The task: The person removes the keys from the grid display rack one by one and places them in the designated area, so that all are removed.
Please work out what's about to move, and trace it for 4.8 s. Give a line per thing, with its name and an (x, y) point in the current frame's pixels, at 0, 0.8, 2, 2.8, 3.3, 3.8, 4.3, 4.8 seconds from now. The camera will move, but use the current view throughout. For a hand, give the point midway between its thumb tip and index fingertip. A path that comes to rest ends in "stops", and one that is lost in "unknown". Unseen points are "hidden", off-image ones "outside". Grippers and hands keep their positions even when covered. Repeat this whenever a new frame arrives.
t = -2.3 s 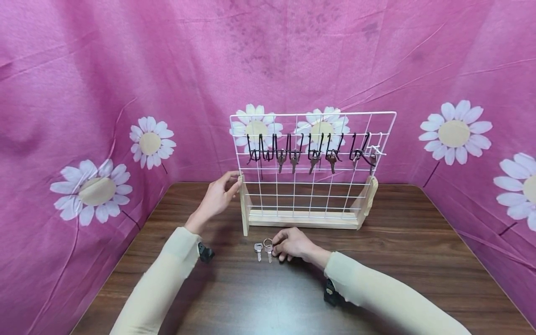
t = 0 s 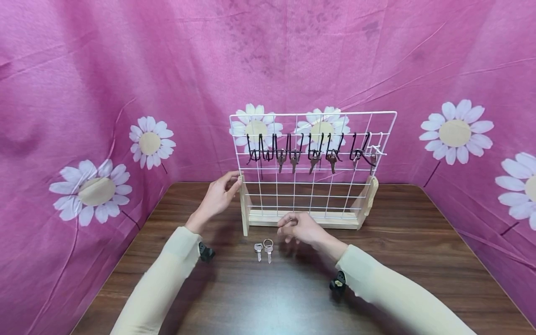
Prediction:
right hand: (284, 231) (286, 217) (288, 189) (291, 175) (289, 169) (287, 168) (288, 170) (288, 166)

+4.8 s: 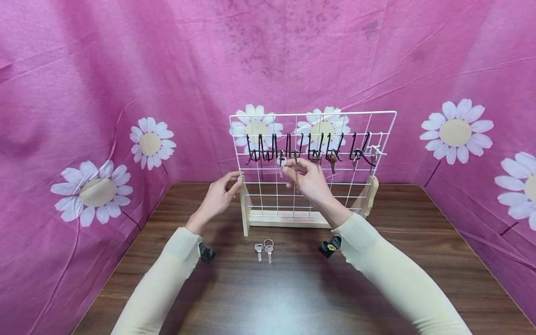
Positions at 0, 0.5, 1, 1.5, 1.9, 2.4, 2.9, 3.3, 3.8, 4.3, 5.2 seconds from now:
silver key with ring: (282, 163) (281, 164) (281, 165) (283, 166) (284, 170) (283, 173) (282, 177) (280, 179) (279, 183) (279, 189) (284, 198)
right hand: (288, 166) (287, 165) (287, 165) (289, 168) (290, 171) (291, 175) (291, 179) (290, 181) (288, 183) (288, 189) (289, 195)

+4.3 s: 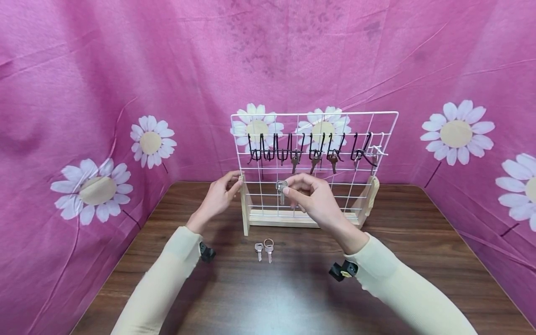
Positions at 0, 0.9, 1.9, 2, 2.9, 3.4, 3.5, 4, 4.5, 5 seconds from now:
silver key with ring: (281, 189) (285, 198) (283, 214) (282, 216) (280, 230) (280, 236) (280, 237) (280, 244) (281, 248) (281, 250)
right hand: (289, 189) (290, 195) (288, 211) (288, 213) (286, 229) (286, 236) (286, 237) (286, 244) (287, 247) (288, 248)

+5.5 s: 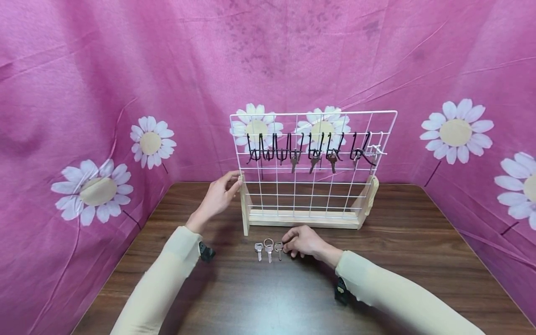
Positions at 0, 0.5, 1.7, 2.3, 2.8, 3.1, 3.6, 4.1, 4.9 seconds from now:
right hand: (289, 248) (293, 242) (294, 218) (298, 209) (301, 197) (301, 192) (302, 184) (303, 176) (303, 169)

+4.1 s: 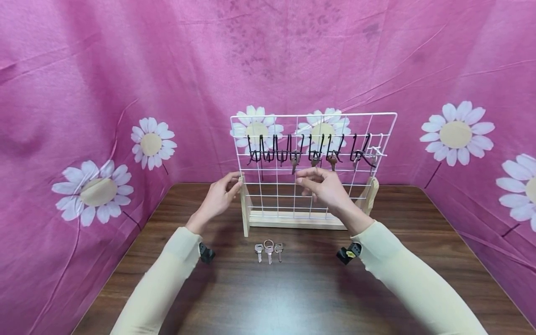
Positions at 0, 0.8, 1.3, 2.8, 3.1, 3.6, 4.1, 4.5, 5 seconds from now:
right hand: (304, 178) (303, 170) (301, 170) (300, 168) (300, 167) (301, 168) (303, 169) (305, 171) (306, 174)

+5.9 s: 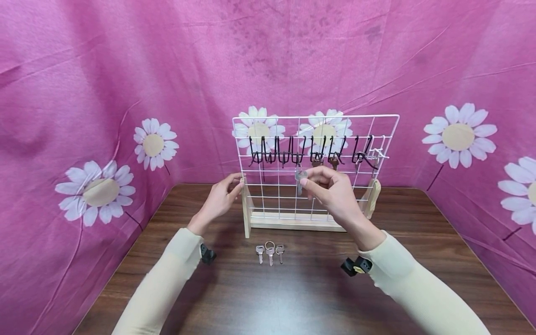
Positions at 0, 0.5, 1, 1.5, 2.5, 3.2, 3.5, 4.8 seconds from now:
silver key with ring: (299, 181) (298, 184) (296, 195) (294, 205) (292, 223) (291, 236) (291, 241) (292, 251)
right hand: (308, 181) (307, 184) (303, 193) (301, 203) (299, 221) (298, 236) (298, 242) (301, 252)

